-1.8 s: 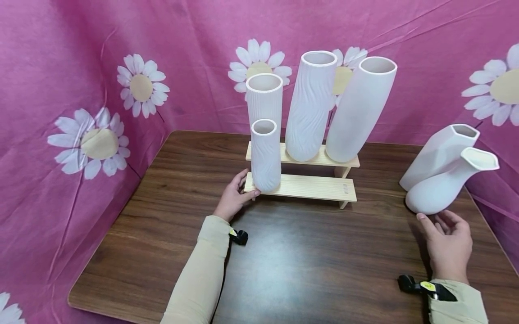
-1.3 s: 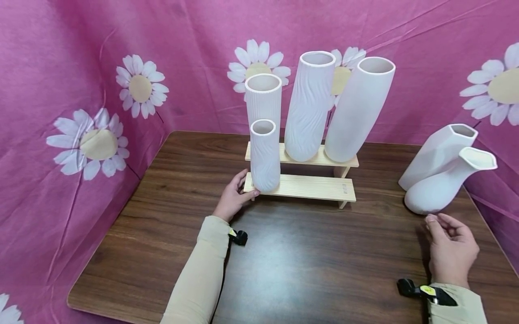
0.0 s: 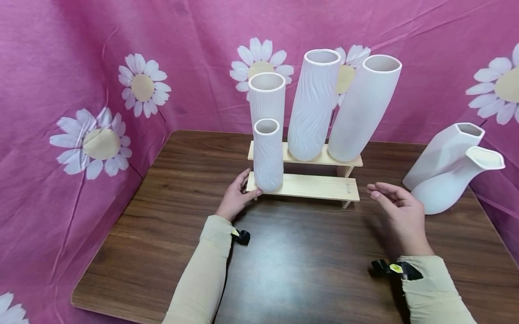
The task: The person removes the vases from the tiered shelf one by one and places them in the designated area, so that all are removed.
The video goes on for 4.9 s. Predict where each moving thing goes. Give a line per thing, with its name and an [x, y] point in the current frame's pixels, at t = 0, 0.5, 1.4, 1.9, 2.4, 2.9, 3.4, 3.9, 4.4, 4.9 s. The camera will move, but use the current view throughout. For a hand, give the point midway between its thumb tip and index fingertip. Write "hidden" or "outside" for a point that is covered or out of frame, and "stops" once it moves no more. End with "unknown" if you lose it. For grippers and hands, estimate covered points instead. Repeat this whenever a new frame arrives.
small white vase with wavy texture: [268, 157] [268, 157] [268, 157] [268, 157] [268, 157] [268, 155] [268, 155] [269, 158] [278, 164] [289, 172]
right hand: [382, 190] [356, 179] [314, 177] [298, 176] [284, 174] [275, 175] [274, 175] [276, 178] [283, 185] [292, 192]

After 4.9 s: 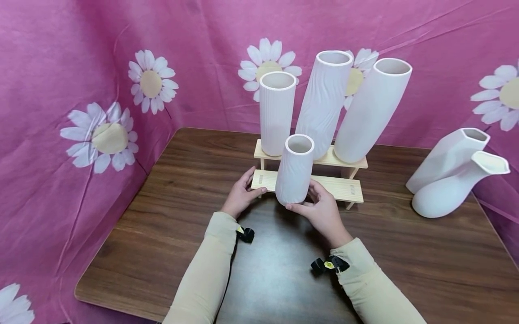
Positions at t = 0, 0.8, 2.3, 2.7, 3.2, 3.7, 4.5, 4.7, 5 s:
small white vase with wavy texture: [295, 172] [319, 184] [379, 212] [390, 216] [405, 217] [420, 211] [444, 210] [454, 211] [463, 211]
right hand: [298, 192] [322, 204] [371, 233] [382, 235] [396, 235] [410, 230] [430, 230] [438, 231] [446, 230]

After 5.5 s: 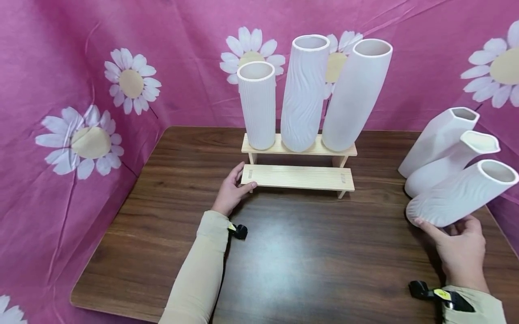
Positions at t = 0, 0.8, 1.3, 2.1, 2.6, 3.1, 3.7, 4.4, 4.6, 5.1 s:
right hand: [443, 216] [451, 217] [451, 218] [445, 237] [425, 228] [385, 197] [366, 154] [355, 131] [353, 126] [351, 122]

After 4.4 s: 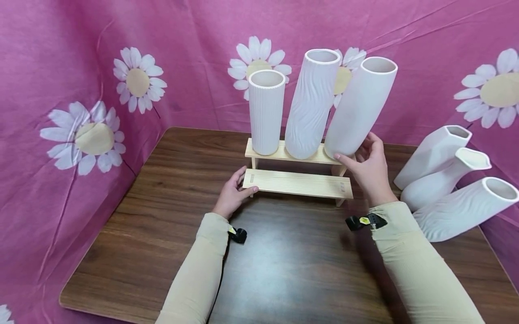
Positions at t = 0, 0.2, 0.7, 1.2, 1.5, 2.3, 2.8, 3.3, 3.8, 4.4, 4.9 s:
tall smooth white vase: [360, 109] [360, 110] [360, 109] [364, 110] [374, 110] [400, 114] [406, 118] [403, 124] [402, 135] [395, 145] [393, 148]
right hand: [357, 141] [355, 136] [354, 132] [356, 132] [363, 133] [384, 138] [386, 141] [388, 144] [391, 152] [388, 160] [387, 164]

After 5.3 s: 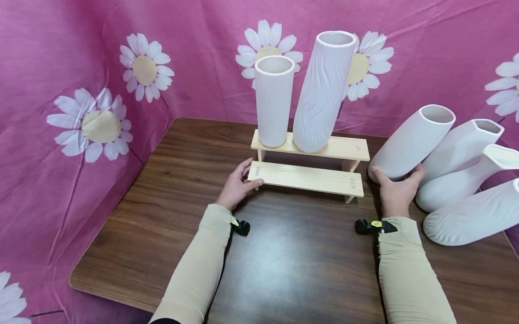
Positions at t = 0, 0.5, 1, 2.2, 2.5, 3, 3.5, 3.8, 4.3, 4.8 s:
tall white vase with wavy texture: [323, 93] [323, 93] [323, 93] [323, 93] [323, 93] [323, 93] [323, 93] [323, 94] [325, 96] [336, 102]
right hand: [403, 162] [402, 164] [409, 161] [432, 140] [408, 138] [352, 132] [327, 123] [320, 120] [321, 121] [331, 127]

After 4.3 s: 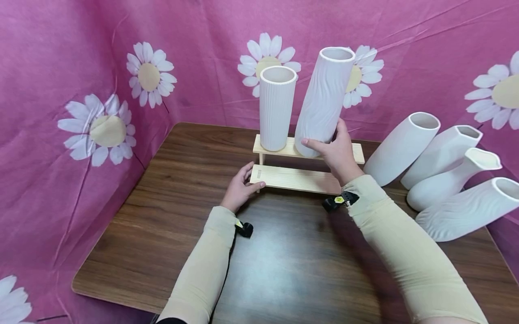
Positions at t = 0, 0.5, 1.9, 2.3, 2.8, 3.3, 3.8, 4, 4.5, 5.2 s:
tall white vase with wavy texture: [324, 103] [334, 109] [405, 135] [420, 145] [429, 158] [420, 167] [417, 174] stops
right hand: [320, 126] [330, 132] [382, 162] [396, 169] [408, 177] [404, 185] [407, 190] [409, 191] [404, 196] [383, 220]

